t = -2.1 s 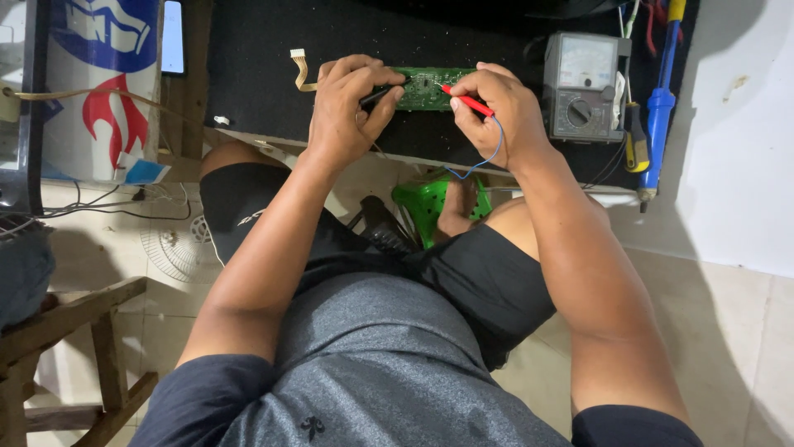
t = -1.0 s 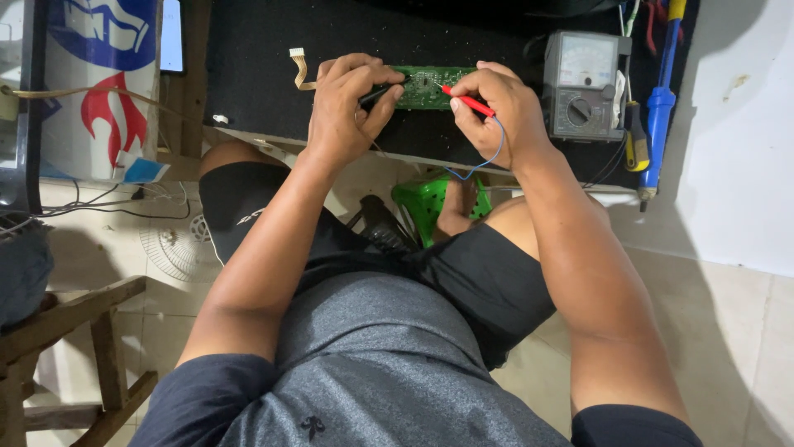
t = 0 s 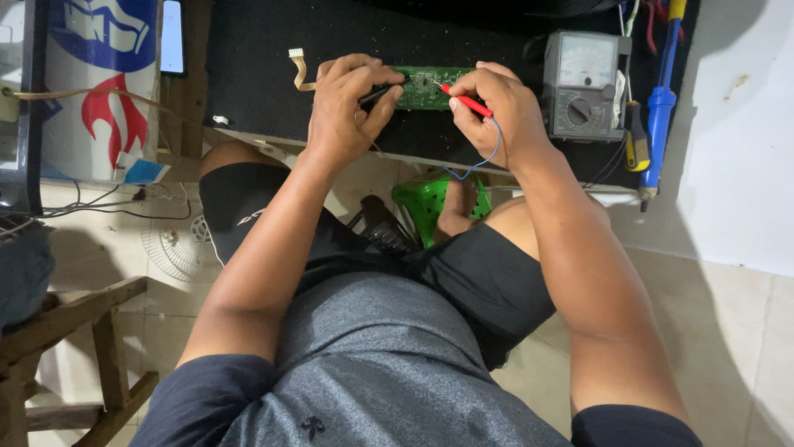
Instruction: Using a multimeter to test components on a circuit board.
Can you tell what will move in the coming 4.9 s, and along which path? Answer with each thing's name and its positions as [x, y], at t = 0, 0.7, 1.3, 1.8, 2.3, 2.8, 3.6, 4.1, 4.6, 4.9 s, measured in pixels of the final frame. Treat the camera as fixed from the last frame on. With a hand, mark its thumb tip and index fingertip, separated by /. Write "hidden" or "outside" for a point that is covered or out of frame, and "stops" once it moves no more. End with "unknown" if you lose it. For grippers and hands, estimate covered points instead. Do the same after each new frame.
red multimeter probe: [466, 101] [467, 102] [466, 101] [457, 101] [455, 100] [454, 101] [474, 96] [479, 95] [481, 88] [483, 86]
right hand: [457, 103]/[455, 92] [458, 103]/[457, 96] [457, 105]/[455, 94] [447, 103]/[443, 93] [445, 102]/[441, 93] [443, 104]/[441, 93] [463, 93]/[463, 84] [469, 95]/[467, 86] [471, 78]/[470, 68] [469, 85]/[472, 69]

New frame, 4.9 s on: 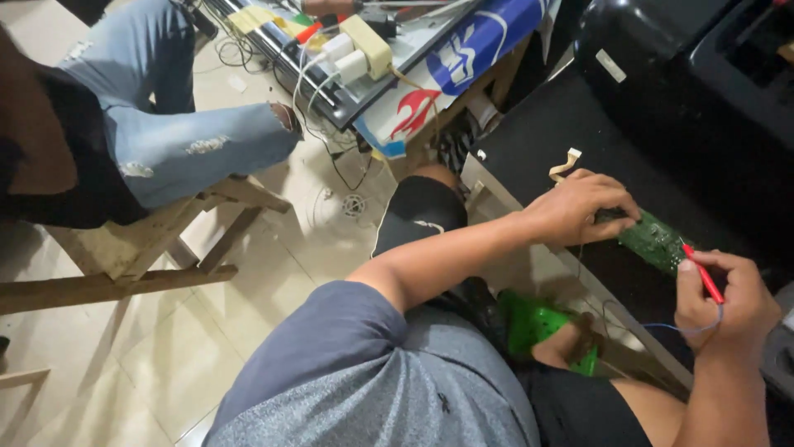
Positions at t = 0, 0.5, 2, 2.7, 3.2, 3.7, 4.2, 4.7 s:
right hand: [690, 264]/[702, 256] [693, 264]/[700, 255] [681, 272]/[682, 263] stops

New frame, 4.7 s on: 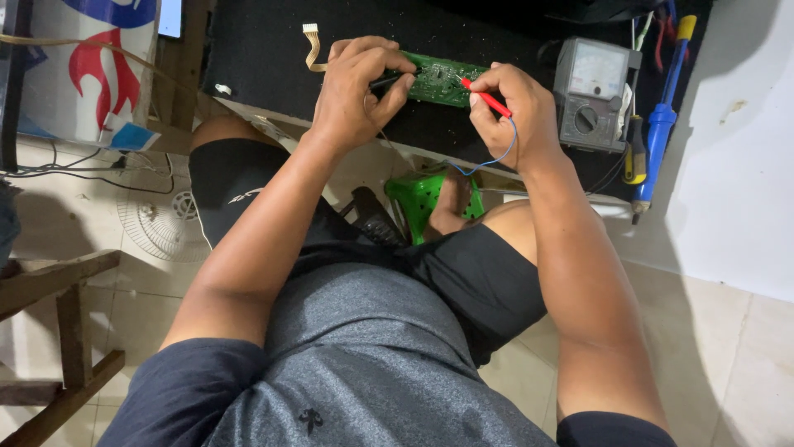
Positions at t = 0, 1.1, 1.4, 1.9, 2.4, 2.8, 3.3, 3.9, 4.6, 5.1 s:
red multimeter probe: [488, 98] [484, 100] [483, 98] [484, 96] [483, 95] [483, 96] [484, 97] [483, 97] [472, 96] [471, 96]
right hand: [479, 100]/[476, 90] [475, 100]/[472, 94] [475, 99]/[471, 90] [476, 98]/[471, 88] [475, 97]/[472, 88] [476, 98]/[472, 89] [475, 100]/[471, 89] [476, 97]/[473, 90] [462, 96]/[459, 88] [460, 97]/[458, 88]

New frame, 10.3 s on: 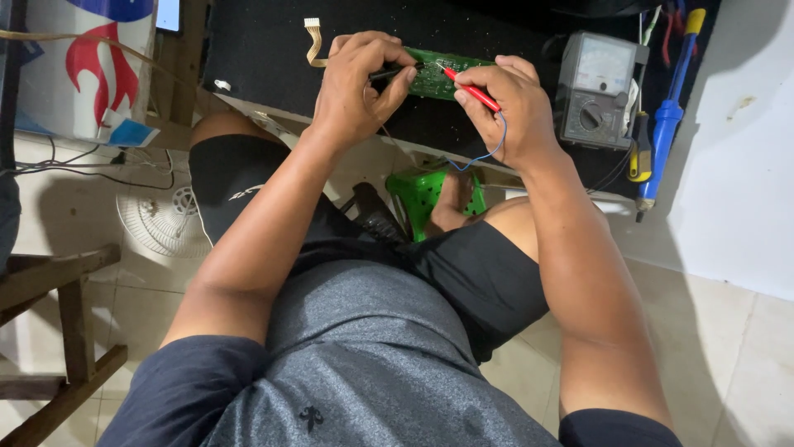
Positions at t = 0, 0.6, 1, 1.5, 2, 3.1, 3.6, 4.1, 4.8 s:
red multimeter probe: [473, 91] [473, 89] [472, 88] [473, 91] [473, 92] [470, 93] [473, 93] [474, 93] [485, 80]
right hand: [462, 92]/[459, 84] [462, 91]/[459, 83] [463, 90]/[460, 82] [463, 91]/[460, 84] [464, 94]/[460, 86] [460, 94]/[458, 88] [464, 93]/[460, 88] [466, 92]/[460, 86] [472, 80]/[467, 70]

